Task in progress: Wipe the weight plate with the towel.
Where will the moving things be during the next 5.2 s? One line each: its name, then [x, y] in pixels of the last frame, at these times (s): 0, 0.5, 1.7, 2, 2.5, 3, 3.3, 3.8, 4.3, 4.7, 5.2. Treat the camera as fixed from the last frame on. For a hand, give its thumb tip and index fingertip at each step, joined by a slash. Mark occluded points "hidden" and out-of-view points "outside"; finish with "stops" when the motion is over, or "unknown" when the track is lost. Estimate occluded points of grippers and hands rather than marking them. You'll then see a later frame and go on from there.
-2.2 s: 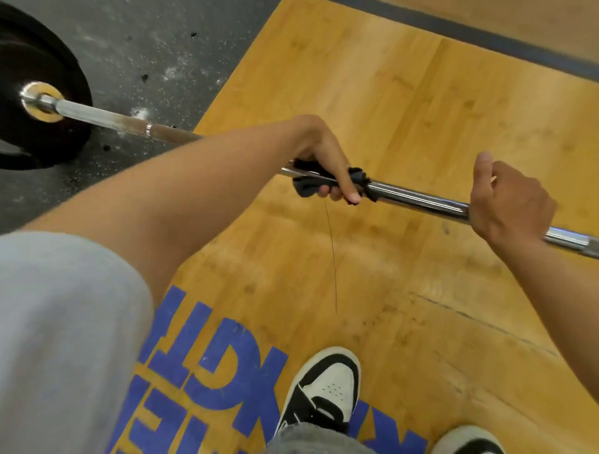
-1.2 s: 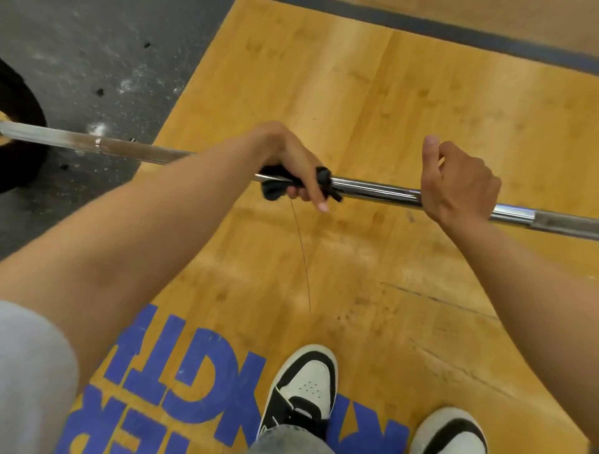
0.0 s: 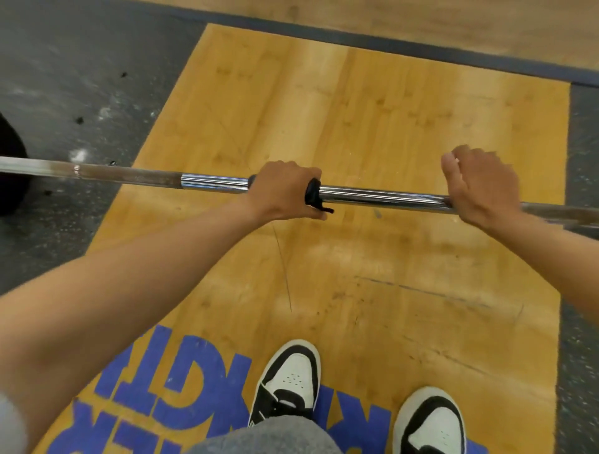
dark gray towel: [295, 192] [242, 190] [202, 173] [180, 171] [187, 174] [120, 168] [188, 171] [146, 169] [161, 174] [171, 174] [123, 164]
steel barbell with black plates: [346, 196] [327, 196] [313, 178] [307, 179] [296, 168] [293, 158] [300, 151] [294, 161] [285, 161] [279, 164] [271, 166]
left hand: [328, 216]/[306, 191] [268, 204]/[246, 185] [214, 182]/[203, 167] [191, 182]/[178, 169] [193, 181]/[192, 171] [129, 177]/[121, 167] [193, 186]/[190, 173] [150, 186]/[144, 166] [161, 188]/[157, 170] [176, 181]/[167, 169] [128, 187]/[128, 176]
right hand: [449, 156]/[455, 169] [384, 160]/[397, 168] [203, 147]/[227, 146] [208, 143]/[233, 146] [213, 142]/[236, 152] [218, 143]/[238, 151] [223, 146]/[243, 150] [228, 147]/[243, 153] [191, 126]/[203, 148] [190, 123]/[202, 146] [196, 116]/[204, 138]

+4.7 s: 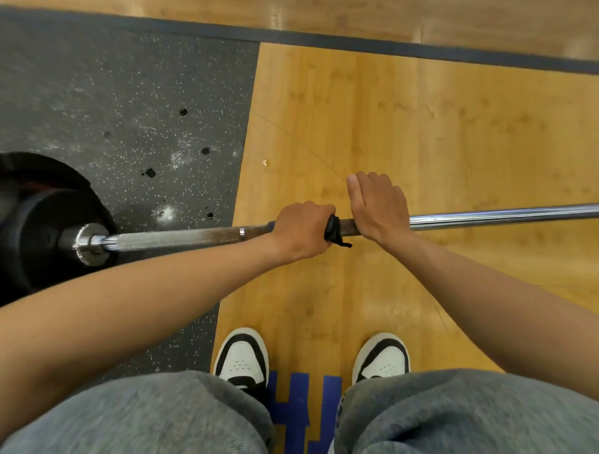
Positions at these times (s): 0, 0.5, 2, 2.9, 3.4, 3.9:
dark gray towel: [328, 229] [274, 227] [326, 230] [273, 228] [316, 227] [278, 229]
steel barbell with black plates: [505, 217] [482, 216] [500, 217] [475, 218] [462, 219] [454, 221]
left hand: [333, 235]/[325, 224] [289, 251]/[277, 238] [357, 248]/[346, 234] [306, 249]/[289, 237] [349, 250]/[331, 238] [310, 253]/[293, 239]
right hand: [355, 177]/[359, 197] [359, 168]/[361, 188] [349, 170]/[357, 192] [348, 171]/[356, 196] [349, 171]/[357, 195] [341, 177]/[357, 201]

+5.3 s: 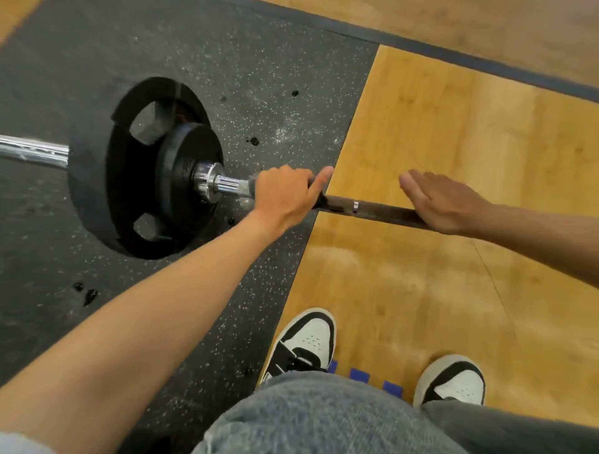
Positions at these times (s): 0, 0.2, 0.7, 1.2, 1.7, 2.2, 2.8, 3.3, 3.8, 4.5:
dark gray towel: [288, 189] [333, 202] [297, 175] [352, 165] [341, 144] [305, 140] [303, 146] [330, 159] [291, 133] [231, 97]
steel barbell with black plates: [374, 212] [370, 214] [424, 199] [437, 179] [364, 155] [338, 148] [357, 159] [363, 165] [338, 160] [321, 150]
left hand: [331, 170]/[297, 196] [366, 177]/[336, 205] [314, 149]/[291, 169] [367, 134]/[337, 154] [368, 147]/[332, 149] [308, 172]/[296, 152] [329, 169]/[313, 162] [355, 184]/[339, 179] [318, 143]/[287, 134] [282, 110]/[252, 133]
right hand: [403, 176]/[413, 198] [364, 178]/[364, 197] [371, 149]/[373, 168] [385, 127]/[384, 145] [386, 114]/[387, 140] [374, 112]/[383, 140] [383, 118]/[386, 144] [383, 124]/[389, 148] [377, 125]/[386, 146] [371, 119]/[384, 144]

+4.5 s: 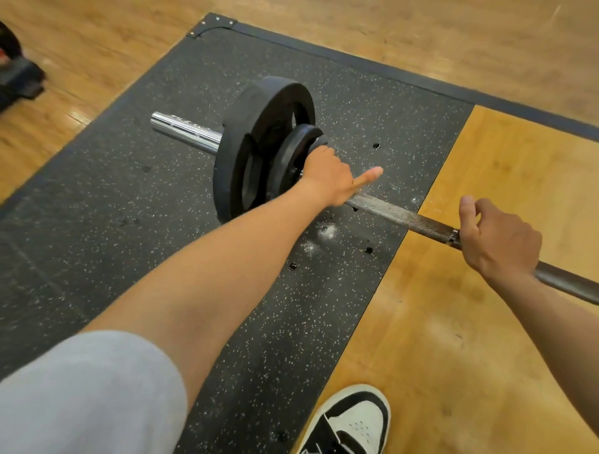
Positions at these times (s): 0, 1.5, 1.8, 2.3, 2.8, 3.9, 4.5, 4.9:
dark gray towel: [320, 154] [329, 189] [325, 184] [318, 177] [314, 175] [325, 193] [334, 191] [346, 191]
left hand: [369, 173]/[332, 188] [353, 190]/[327, 168] [341, 184]/[304, 175] [329, 168]/[294, 189] [351, 148]/[299, 190] [308, 168]/[328, 174] [322, 166]/[331, 172] [383, 195]/[321, 191]
right hand: [470, 198]/[479, 223] [463, 204]/[476, 229] [463, 204]/[476, 230] [462, 201]/[476, 231] [462, 201]/[475, 230] [459, 203]/[473, 238] stops

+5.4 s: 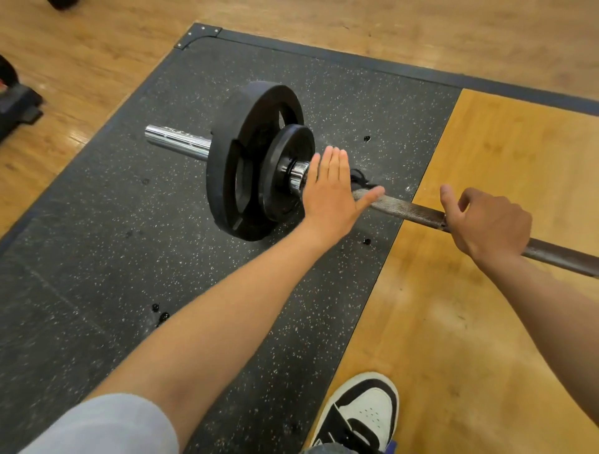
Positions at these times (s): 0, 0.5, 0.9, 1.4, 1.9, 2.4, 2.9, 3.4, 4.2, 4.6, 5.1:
dark gray towel: [352, 179] [339, 182] [341, 190] [336, 195] [337, 196] [334, 191] [338, 199] [336, 188] [311, 168] [228, 138] [253, 111]
steel barbell with black plates: [398, 208] [398, 214] [401, 212] [400, 212] [402, 212] [394, 214] [397, 209] [395, 215] [363, 207] [302, 184] [330, 185]
left hand: [378, 188]/[337, 153] [358, 212]/[334, 173] [369, 179]/[335, 191] [370, 181]/[344, 168] [373, 174]/[342, 181] [350, 216]/[327, 184] [375, 181]/[351, 167] [332, 215]/[330, 179] [315, 163]/[311, 159] [247, 134]/[218, 121] [280, 107]/[250, 76]
right hand: [447, 186]/[466, 218] [446, 193]/[467, 222] [444, 191]/[466, 223] [440, 193]/[465, 225] [440, 194]/[466, 224] [437, 198]/[464, 228] [441, 191]/[465, 223] [439, 196]/[463, 227] [369, 162]/[381, 159] [300, 174]/[311, 164] [322, 195]/[348, 178]

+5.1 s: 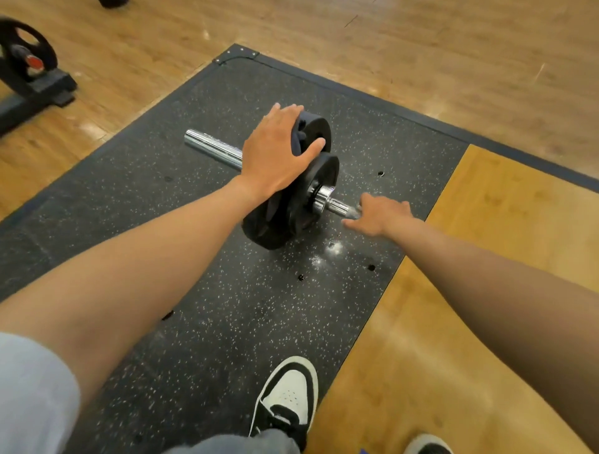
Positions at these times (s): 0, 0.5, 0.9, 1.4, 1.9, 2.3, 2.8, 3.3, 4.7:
dark gray towel: [295, 139] [324, 82] [280, 143] [307, 143] [307, 120] [314, 118] [314, 127] [295, 117] [303, 116]
steel barbell with black plates: [346, 211] [351, 195] [357, 186] [367, 186] [364, 169] [367, 154] [378, 160] stops
left hand: [320, 140]/[297, 109] [335, 72]/[324, 87] [280, 123]/[284, 133] [319, 117]/[309, 142] [307, 116]/[312, 114] [315, 119]/[318, 110] [319, 114]/[327, 116] [295, 98]/[295, 111] [317, 95]/[306, 117]
right hand: [340, 219]/[363, 207] [347, 202]/[348, 195] [346, 192]/[360, 180] [363, 188]/[365, 182] [367, 175]/[371, 156] [381, 126]/[383, 138] [389, 132]/[399, 149] [387, 132]/[401, 150] [383, 128]/[397, 152]

